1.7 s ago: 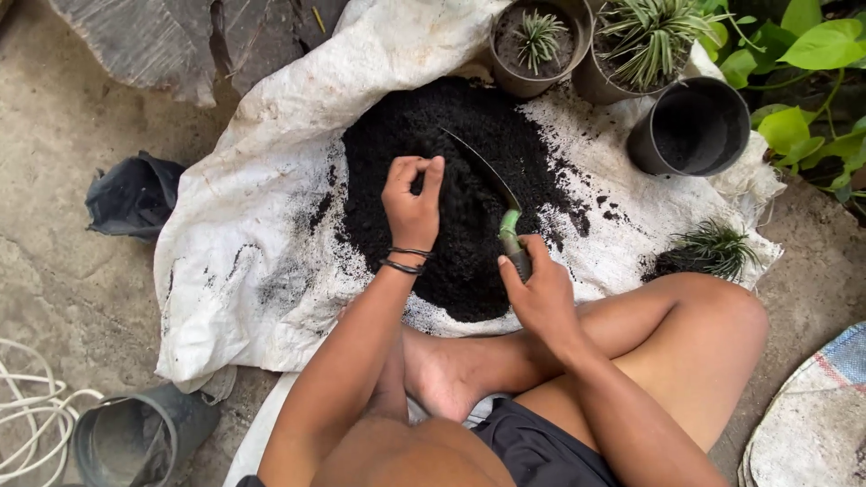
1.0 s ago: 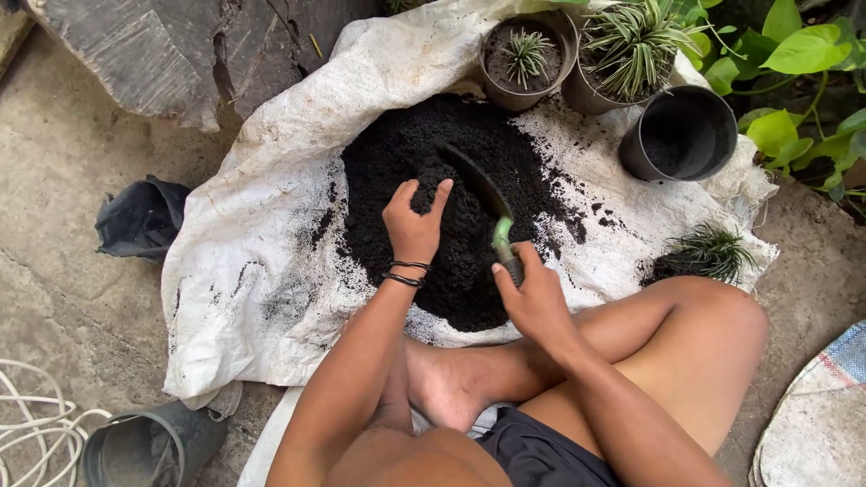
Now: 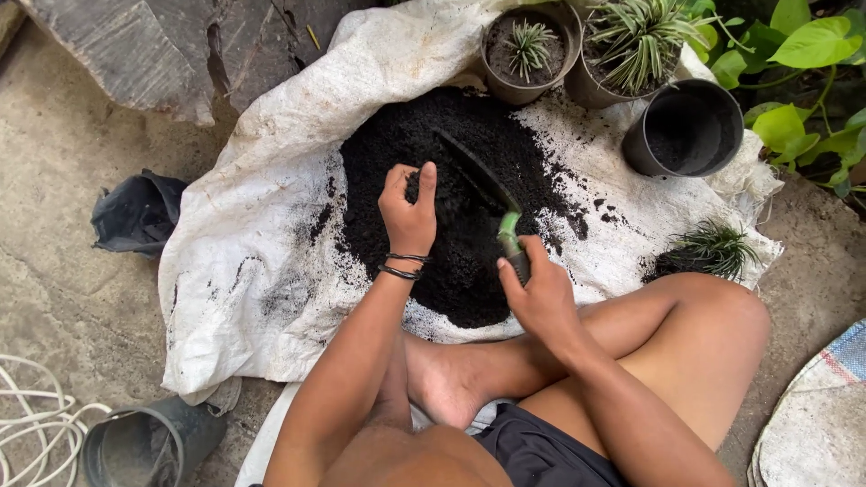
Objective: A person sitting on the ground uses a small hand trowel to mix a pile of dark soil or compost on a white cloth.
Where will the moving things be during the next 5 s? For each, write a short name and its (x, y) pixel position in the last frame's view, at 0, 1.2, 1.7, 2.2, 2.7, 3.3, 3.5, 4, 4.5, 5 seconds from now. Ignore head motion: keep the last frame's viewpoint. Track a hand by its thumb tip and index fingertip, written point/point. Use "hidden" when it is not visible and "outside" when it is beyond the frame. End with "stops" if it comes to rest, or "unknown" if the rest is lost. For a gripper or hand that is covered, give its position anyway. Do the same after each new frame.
hand trowel with green handle: (501, 204) (515, 196) (492, 231) (523, 198) (494, 223) (504, 278) (490, 298) (496, 239) (487, 240) (501, 224)
left hand: (428, 162)/(428, 199) (434, 163)/(440, 182) (432, 175)/(410, 160) (414, 168)/(431, 180) (418, 183)/(416, 157) (372, 197)/(372, 176) (373, 195)/(374, 176) (371, 194)/(373, 174) (374, 197)/(377, 179) (378, 194)/(379, 176)
right hand: (501, 267)/(512, 249) (514, 255)/(524, 241) (485, 275)/(483, 275) (519, 259)/(530, 245) (489, 275)/(498, 262) (551, 293)/(545, 264) (540, 297)/(534, 285) (532, 259)/(530, 252) (519, 262)/(521, 250) (531, 249)/(538, 234)

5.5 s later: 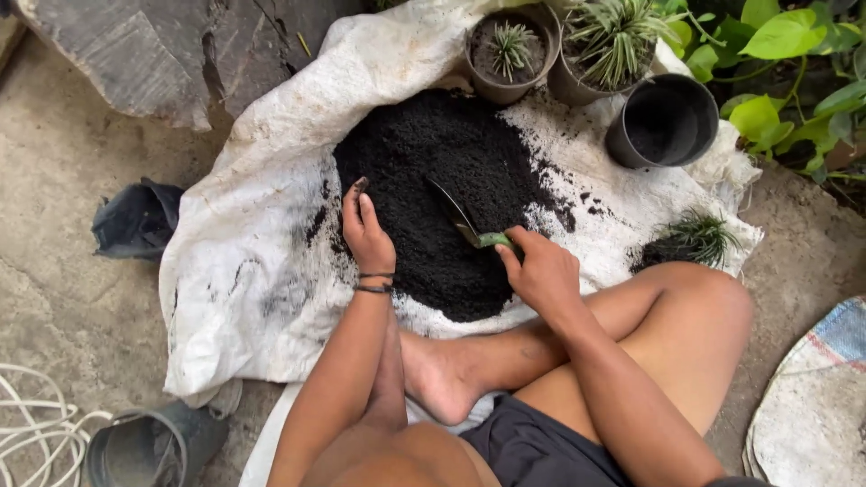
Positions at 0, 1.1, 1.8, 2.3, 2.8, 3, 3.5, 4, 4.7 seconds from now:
hand trowel with green handle: (472, 231) (502, 209) (443, 233) (446, 237) (476, 224) (486, 217) (499, 213) (540, 184) (513, 203)
left hand: (361, 195)/(363, 178) (362, 192)/(366, 177) (359, 194)/(360, 176) (349, 198)/(351, 178) (353, 197)/(353, 179) (355, 196)/(355, 178) (359, 196)/(359, 180) (366, 191)/(358, 171) (397, 177)/(370, 166)
right hand: (502, 248)/(506, 238) (525, 231)/(532, 224) (474, 252)/(477, 238) (474, 255)/(480, 247) (504, 243)/(510, 233) (509, 236)/(514, 229) (516, 246)/(528, 229) (547, 218)/(544, 221) (511, 229)/(507, 236)

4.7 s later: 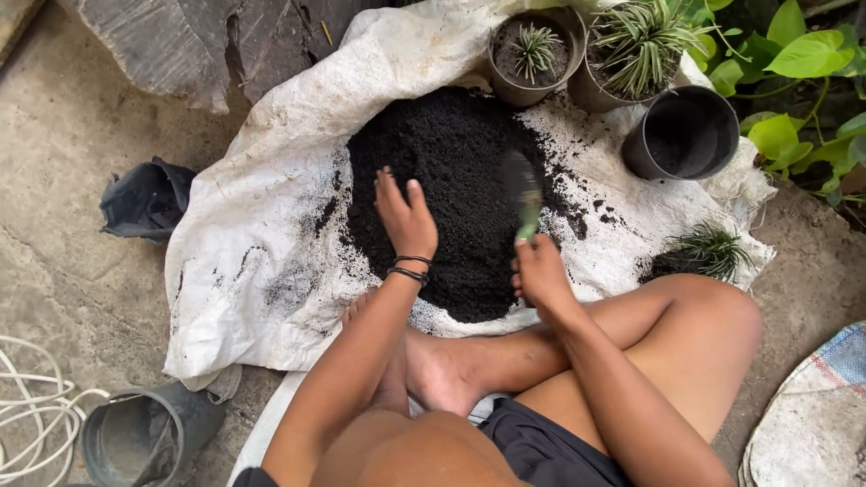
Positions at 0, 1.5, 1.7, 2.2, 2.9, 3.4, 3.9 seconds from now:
hand trowel with green handle: (525, 214) (491, 180) (526, 161) (506, 188) (489, 195) (488, 224) (497, 224)
left hand: (413, 180)/(386, 168) (355, 172)/(350, 156) (356, 169)/(349, 155) (371, 183)/(376, 157) (396, 175)/(404, 145) (420, 187)/(406, 172) (361, 200)/(376, 185)
right hand: (522, 239)/(517, 246) (521, 202)/(517, 190) (544, 197)/(546, 188) (528, 226)/(529, 213) (500, 244)/(503, 225) (486, 260)/(490, 251) (513, 257)/(515, 245)

